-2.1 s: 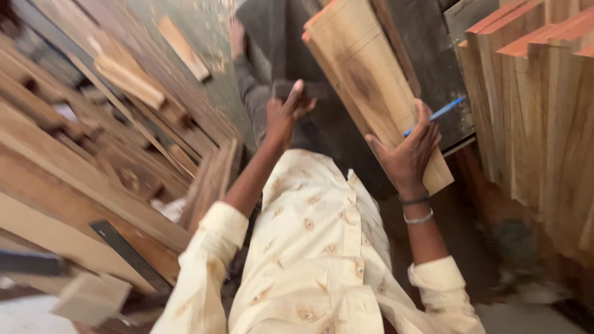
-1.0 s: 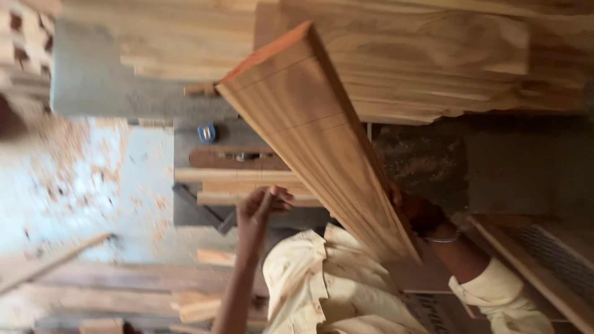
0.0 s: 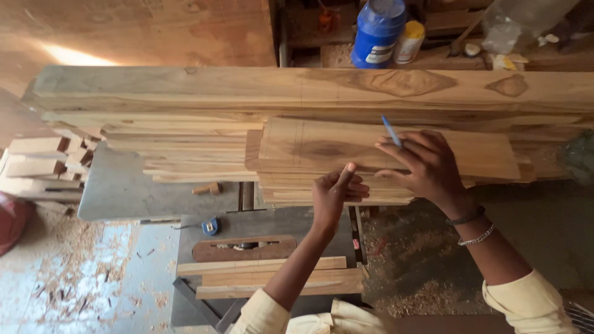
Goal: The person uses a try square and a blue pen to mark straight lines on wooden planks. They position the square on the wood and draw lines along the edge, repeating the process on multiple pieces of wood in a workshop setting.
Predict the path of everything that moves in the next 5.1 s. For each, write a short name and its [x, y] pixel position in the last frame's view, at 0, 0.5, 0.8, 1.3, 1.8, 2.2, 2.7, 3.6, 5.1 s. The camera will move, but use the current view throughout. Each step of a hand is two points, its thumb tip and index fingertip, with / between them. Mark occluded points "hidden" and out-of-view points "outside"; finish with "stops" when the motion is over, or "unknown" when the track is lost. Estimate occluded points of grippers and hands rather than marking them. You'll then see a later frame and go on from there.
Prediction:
blue pen: [393, 133] [415, 205] [328, 249] [283, 250] [283, 240] [300, 238] [319, 289] [384, 264] [307, 274]
metal try square: [204, 308] [204, 308] [204, 308] [204, 308] [204, 308] [204, 308] [204, 308] [204, 308] outside
light wavy-grained wooden plank: [262, 266] [262, 266] [262, 266] [255, 262] [255, 257] [263, 245] [259, 230] [288, 278] [238, 268]
left hand: [351, 167]/[358, 180] [273, 240]/[280, 240] [217, 311]/[225, 314] [251, 286]/[253, 296] [252, 286]/[250, 299] [261, 276]/[258, 290] [242, 282]/[243, 266] [302, 280]/[279, 271] outside
right hand: [377, 174]/[379, 143] [398, 224]/[391, 211] [313, 272]/[314, 257] [277, 273]/[278, 260] [277, 263]/[279, 250] [291, 263]/[295, 247] [309, 287]/[308, 275] [368, 268]/[372, 266] [299, 281]/[304, 257]

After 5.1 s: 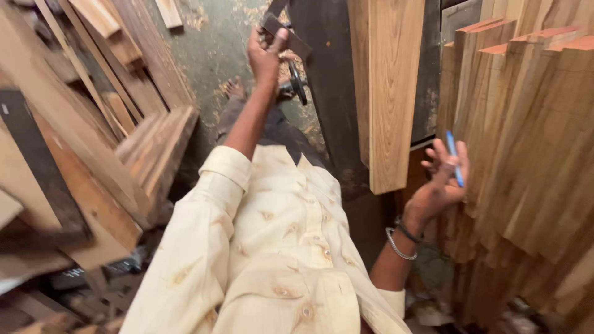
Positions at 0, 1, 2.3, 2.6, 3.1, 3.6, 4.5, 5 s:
blue pen: [454, 158] [460, 71] [425, 29] [425, 28] [433, 31] [448, 36] [421, 30] [422, 31]
metal try square: [278, 23] [401, 38] [395, 24] [392, 24] [395, 23] [397, 20] [399, 12] [406, 12]
left hand: [282, 28]/[273, 26] [375, 58]/[365, 50] [382, 46]/[370, 41] [382, 44]/[371, 39] [380, 44]/[370, 40] [382, 38]/[371, 35] stops
right hand: [458, 158]/[461, 143] [443, 58]/[446, 49] [399, 24]/[407, 28] [399, 24]/[407, 28] [416, 23]/[421, 25] [440, 30]/[446, 10] [403, 24]/[415, 25] [401, 26]/[408, 25]

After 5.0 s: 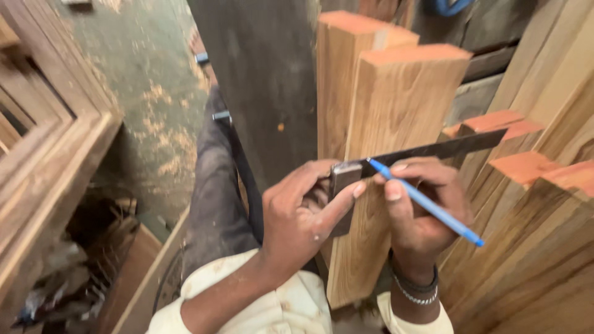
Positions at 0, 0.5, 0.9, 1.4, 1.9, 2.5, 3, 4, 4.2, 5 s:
blue pen: [425, 201] [423, 204] [424, 201] [425, 204] [420, 205] [430, 199] [490, 198] [441, 161] [435, 157] [503, 133]
metal try square: [401, 158] [405, 161] [405, 161] [403, 162] [403, 162] [404, 161] [396, 163] [407, 111] stops
left hand: [358, 188]/[341, 169] [358, 193]/[343, 174] [361, 192]/[344, 173] [360, 193]/[342, 173] [362, 192]/[342, 174] [360, 189]/[344, 174] [358, 188]/[340, 174] [365, 144]/[347, 123] stops
right hand: [390, 177]/[401, 174] [387, 180]/[396, 172] [387, 177]/[397, 169] [389, 178]/[399, 173] [390, 180]/[401, 178] [400, 177]/[408, 176] [472, 166]/[474, 159] [411, 139]/[416, 129] [404, 136]/[406, 127] [453, 107]/[453, 100]

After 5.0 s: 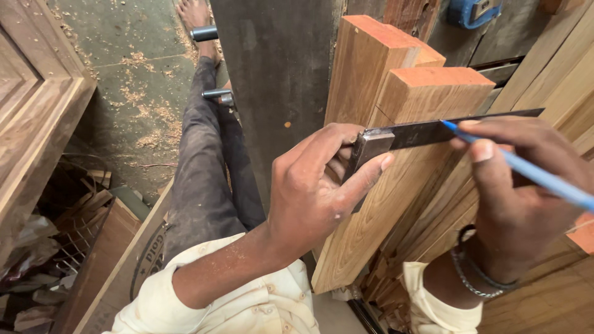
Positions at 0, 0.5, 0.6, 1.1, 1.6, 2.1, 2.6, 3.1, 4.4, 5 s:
blue pen: [520, 165] [573, 137] [574, 131] [489, 288] outside outside outside outside outside outside
metal try square: [427, 133] [430, 130] [433, 131] [424, 212] [375, 272] [374, 268] [377, 273] [389, 257] [391, 245] [382, 238]
left hand: [387, 160]/[368, 137] [385, 159]/[368, 137] [387, 158]/[369, 136] [377, 244]/[365, 212] [313, 293]/[337, 300] [324, 267]/[358, 281] [339, 255]/[360, 289] [330, 237]/[369, 276] [321, 229]/[360, 267] [317, 217]/[356, 258]
right hand: [475, 133]/[475, 125] [546, 128]/[534, 109] [574, 135]/[561, 114] [485, 267]/[480, 241] outside outside outside outside outside outside

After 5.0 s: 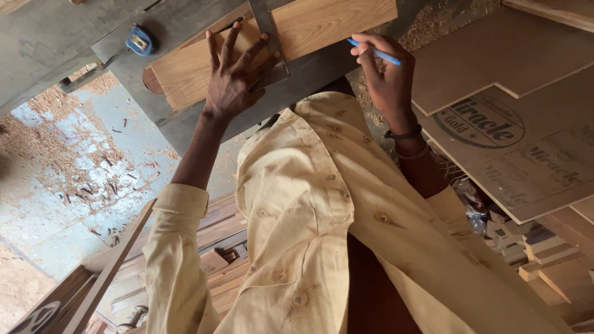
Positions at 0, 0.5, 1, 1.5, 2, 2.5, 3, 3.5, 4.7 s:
blue pen: [375, 52] [368, 53] [357, 51] [347, 51] [287, 18] [308, 87] [346, 78] [348, 86] [351, 87]
metal try square: [267, 30] [266, 30] [266, 31] [267, 33] [260, 19] [259, 21] [257, 29] [272, 26] [276, 40]
right hand: [361, 44]/[355, 34] [355, 45]/[350, 37] [342, 43]/[337, 32] [333, 44]/[328, 31] [274, 16]/[276, 5] [296, 83]/[297, 80] [335, 76]/[333, 70] [338, 85]/[334, 79] [341, 86]/[337, 80]

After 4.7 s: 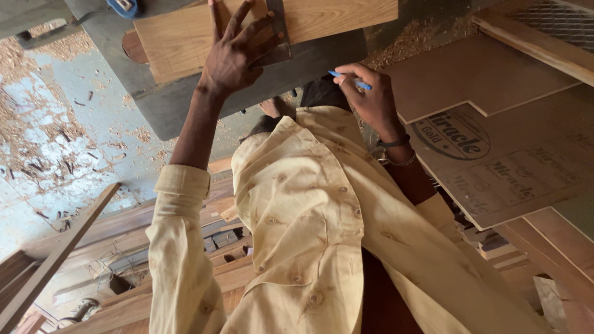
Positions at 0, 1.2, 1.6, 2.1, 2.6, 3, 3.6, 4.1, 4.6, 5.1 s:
blue pen: [351, 80] [336, 74] [335, 76] [338, 76] [316, 16] [311, 46] [315, 35] [293, 8] [332, 20] [380, 84]
metal try square: [278, 23] [280, 22] [282, 25] [282, 26] [280, 21] [280, 20] [246, 30] [236, 32] [234, 30] [306, 16]
left hand: [260, 69]/[278, 43] [265, 70]/[283, 43] [267, 72]/[284, 42] [265, 65]/[280, 42] [269, 62]/[279, 41] [271, 63]/[283, 40] [230, 65]/[248, 46] [214, 68]/[238, 46] [218, 66]/[238, 52] [284, 58]/[305, 40]
right hand: [342, 77]/[338, 71] [326, 71]/[323, 65] [326, 73]/[322, 67] [328, 72]/[325, 66] [306, 16]/[306, 7] [298, 44]/[298, 33] [298, 33]/[299, 28] [273, 5]/[280, 6] [309, 17]/[310, 18] [365, 76]/[364, 73]

